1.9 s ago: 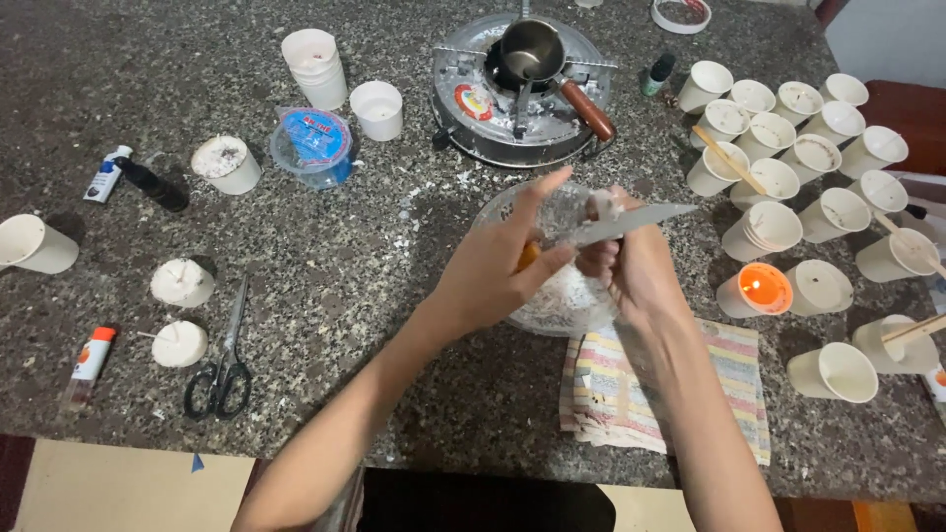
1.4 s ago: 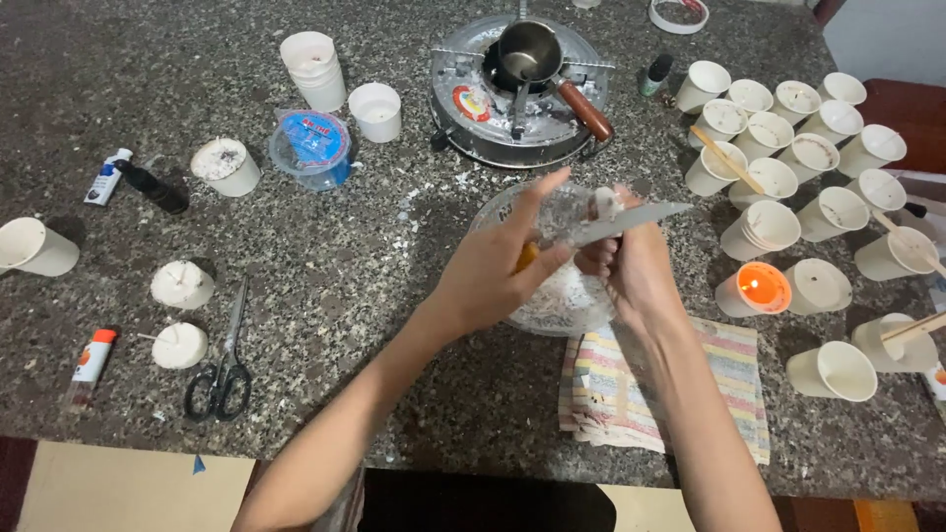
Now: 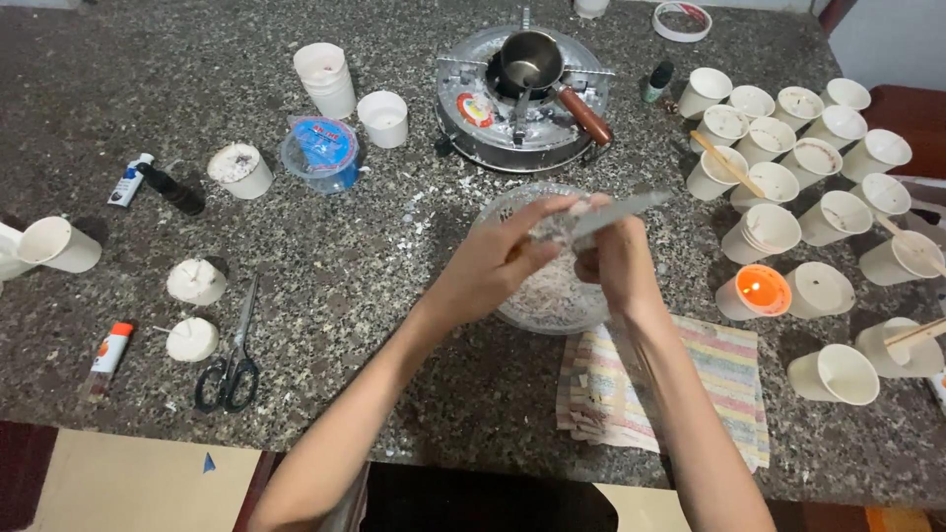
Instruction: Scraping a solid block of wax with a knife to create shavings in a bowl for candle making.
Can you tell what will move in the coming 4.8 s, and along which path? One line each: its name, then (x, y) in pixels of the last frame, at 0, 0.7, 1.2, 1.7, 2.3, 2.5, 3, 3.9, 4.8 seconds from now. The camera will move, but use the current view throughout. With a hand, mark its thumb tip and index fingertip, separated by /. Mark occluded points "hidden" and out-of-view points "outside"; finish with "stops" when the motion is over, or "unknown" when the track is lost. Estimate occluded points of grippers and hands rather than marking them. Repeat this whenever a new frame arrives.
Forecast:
small white wax block: (582, 225) (569, 237) (585, 218) (574, 238) (574, 232) (565, 247) (586, 220) (572, 243) (575, 243)
left hand: (570, 238)/(583, 195) (554, 234)/(560, 217) (566, 250)/(573, 214) (564, 241)/(565, 223) (563, 247)/(565, 221) (557, 235)/(552, 226) (576, 247)/(588, 203) (563, 237)/(573, 215) (572, 238)/(581, 209)
right hand: (580, 213)/(581, 228) (585, 214)/(555, 235) (602, 205)/(569, 219) (587, 212)/(562, 242) (575, 208)/(559, 239) (575, 227)/(566, 250) (577, 215)/(563, 233) (560, 208)/(554, 241) (576, 224)/(563, 236)

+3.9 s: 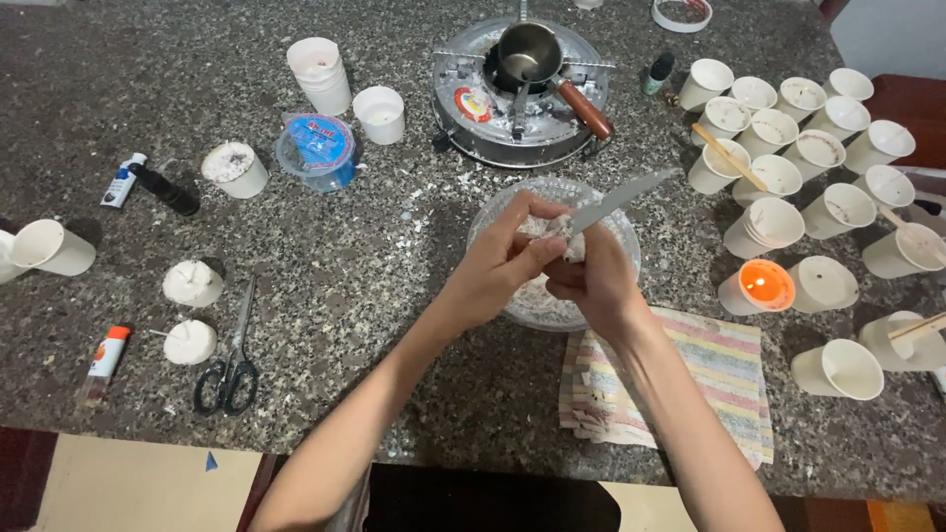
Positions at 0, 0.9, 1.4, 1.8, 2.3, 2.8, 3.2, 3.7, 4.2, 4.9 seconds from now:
knife with yellow handle: (579, 220) (581, 224) (591, 244) (584, 233) (593, 247) (580, 224) (589, 246) (580, 222) (590, 246) (572, 212)
small white wax block: (573, 242) (576, 242) (588, 220) (579, 234) (593, 222) (576, 245) (594, 220) (581, 245) (592, 222) (569, 252)
left hand: (565, 237)/(574, 215) (573, 238)/(582, 208) (575, 256)/(584, 211) (570, 251)/(573, 224) (581, 256)/(593, 203) (569, 238)/(575, 217) (579, 254)/(589, 203) (565, 236)/(570, 214) (573, 259)/(580, 216) (558, 232)/(552, 233)
right hand: (560, 207)/(555, 241) (577, 223)/(564, 235) (585, 214)/(579, 236) (570, 220)/(570, 240) (587, 205)/(571, 225) (564, 216)/(565, 243) (585, 202)/(573, 227) (571, 208)/(569, 249) (586, 212)/(578, 232) (566, 229)/(576, 260)

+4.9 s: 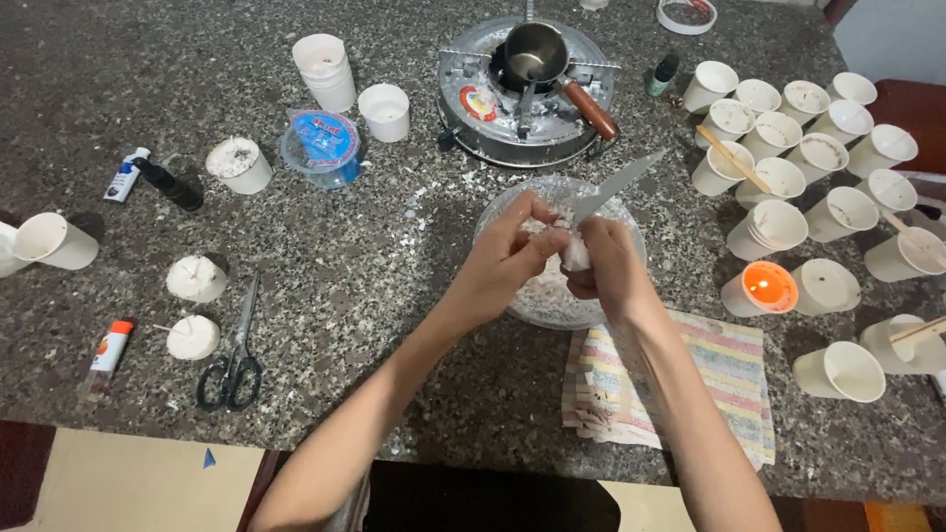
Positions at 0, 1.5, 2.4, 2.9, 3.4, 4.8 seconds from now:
knife with yellow handle: (579, 211) (597, 247) (589, 238) (583, 224) (588, 236) (599, 258)
small white wax block: (575, 251) (591, 226) (589, 230) (585, 249) (593, 239) (605, 228)
left hand: (565, 230)/(559, 232) (579, 257)/(586, 217) (576, 250)/(582, 221) (573, 240)/(572, 224) (576, 244)/(588, 212) (584, 265)/(600, 209)
right hand: (572, 228)/(583, 259) (611, 202)/(600, 242) (587, 209)/(578, 233) (576, 223)/(570, 241) (584, 208)/(583, 240) (601, 202)/(584, 217)

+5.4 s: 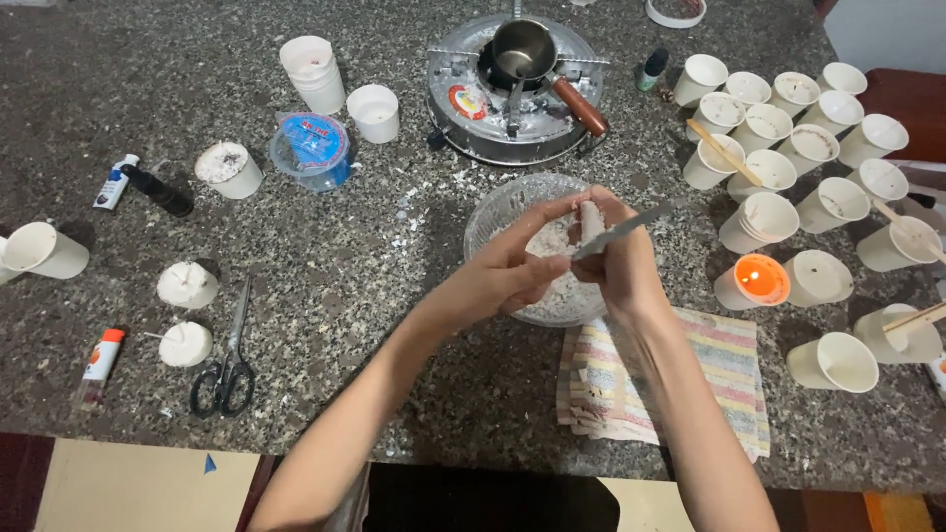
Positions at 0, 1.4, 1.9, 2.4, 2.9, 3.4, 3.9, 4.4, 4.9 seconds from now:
knife with yellow handle: (582, 251) (518, 259) (525, 252) (517, 248) (556, 210) (571, 243) (551, 219) (564, 239) (568, 242)
small white wax block: (591, 223) (577, 222) (586, 194) (597, 188) (598, 201) (588, 208) (574, 228) (576, 214) (578, 214)
left hand: (568, 261)/(585, 203) (534, 260)/(522, 218) (535, 275)/(530, 228) (530, 253)/(539, 230) (543, 227)/(553, 204) (560, 255)/(567, 190) (544, 237)/(554, 206) (557, 247)/(572, 194) (557, 250)/(567, 199)
right hand: (587, 196)/(577, 216) (566, 235)/(564, 210) (577, 198)/(581, 188) (592, 191)/(590, 191) (619, 179)/(590, 224) (607, 181)/(592, 233) (578, 203)/(572, 239) (593, 200)/(586, 240) (591, 204)/(582, 237)

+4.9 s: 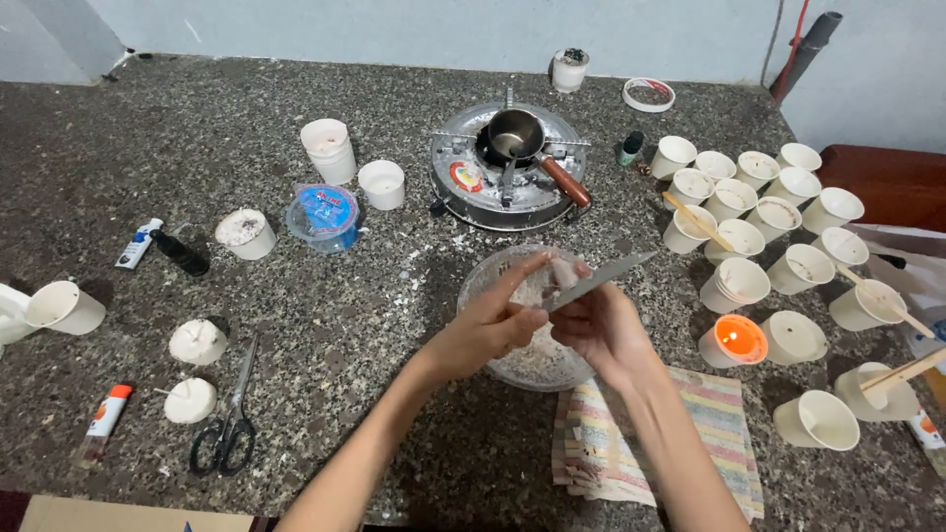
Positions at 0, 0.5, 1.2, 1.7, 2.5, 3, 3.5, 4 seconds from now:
knife with yellow handle: (556, 301) (543, 287) (569, 309) (566, 302) (565, 298) (555, 286) (565, 292) (555, 270)
small white wax block: (565, 275) (561, 290) (569, 279) (570, 275) (570, 277) (566, 292) (567, 290) (559, 298)
left hand: (545, 309)/(554, 262) (535, 295)/(547, 267) (551, 322)/(556, 261) (551, 314)/(561, 261) (549, 309)/(564, 262) (552, 300)/(559, 268) (547, 306)/(556, 270) (534, 294)/(538, 277)
right hand: (576, 266)/(569, 297) (559, 287)/(566, 303) (580, 263)/(570, 292) (580, 262)/(573, 301) (580, 260)/(583, 303) (574, 272)/(575, 304) (578, 268)/(567, 301) (563, 280)/(545, 305)

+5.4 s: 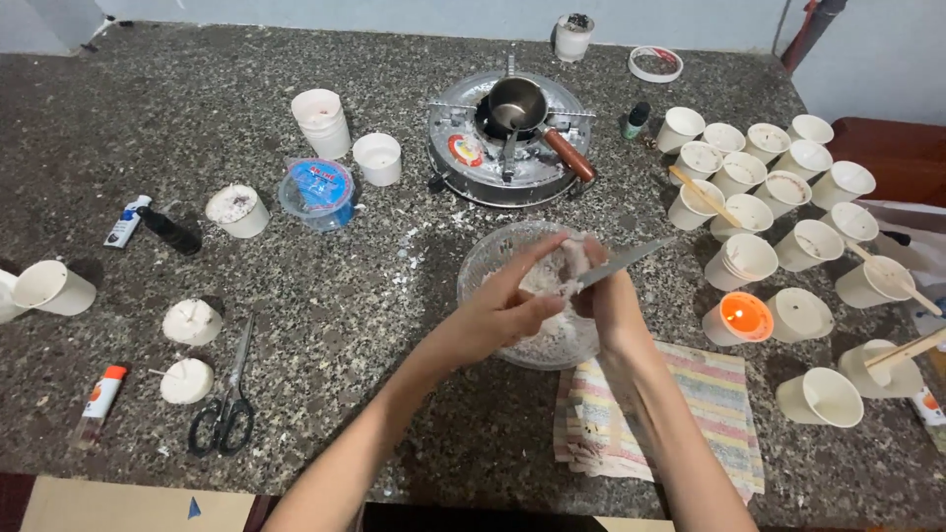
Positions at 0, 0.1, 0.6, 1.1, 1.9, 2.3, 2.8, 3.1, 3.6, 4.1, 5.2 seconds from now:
knife with yellow handle: (579, 282) (583, 286) (583, 276) (576, 268) (519, 291) (539, 286) (569, 283) (560, 263) (571, 286) (563, 261) (563, 266)
small white wax block: (576, 259) (582, 259) (577, 267) (576, 275) (587, 239) (583, 247) (577, 252) (574, 269) (576, 257) (571, 281) (570, 285)
left hand: (561, 301)/(569, 242) (563, 304)/(573, 243) (563, 298)/(569, 256) (552, 290)/(560, 258) (533, 260)/(532, 263) (545, 272)/(563, 254) (565, 293)/(568, 236) (551, 282)/(558, 241) (568, 298)/(572, 241) (552, 286)/(556, 259) (554, 285)/(553, 266)
right hand: (582, 241)/(564, 268) (588, 240)/(572, 267) (585, 249)/(566, 275) (574, 278)/(590, 293) (622, 229)/(589, 234) (598, 239)/(583, 261) (590, 238)/(575, 262) (579, 242)/(550, 255) (588, 248)/(581, 255) (576, 257)/(553, 241) (572, 274)/(558, 272)

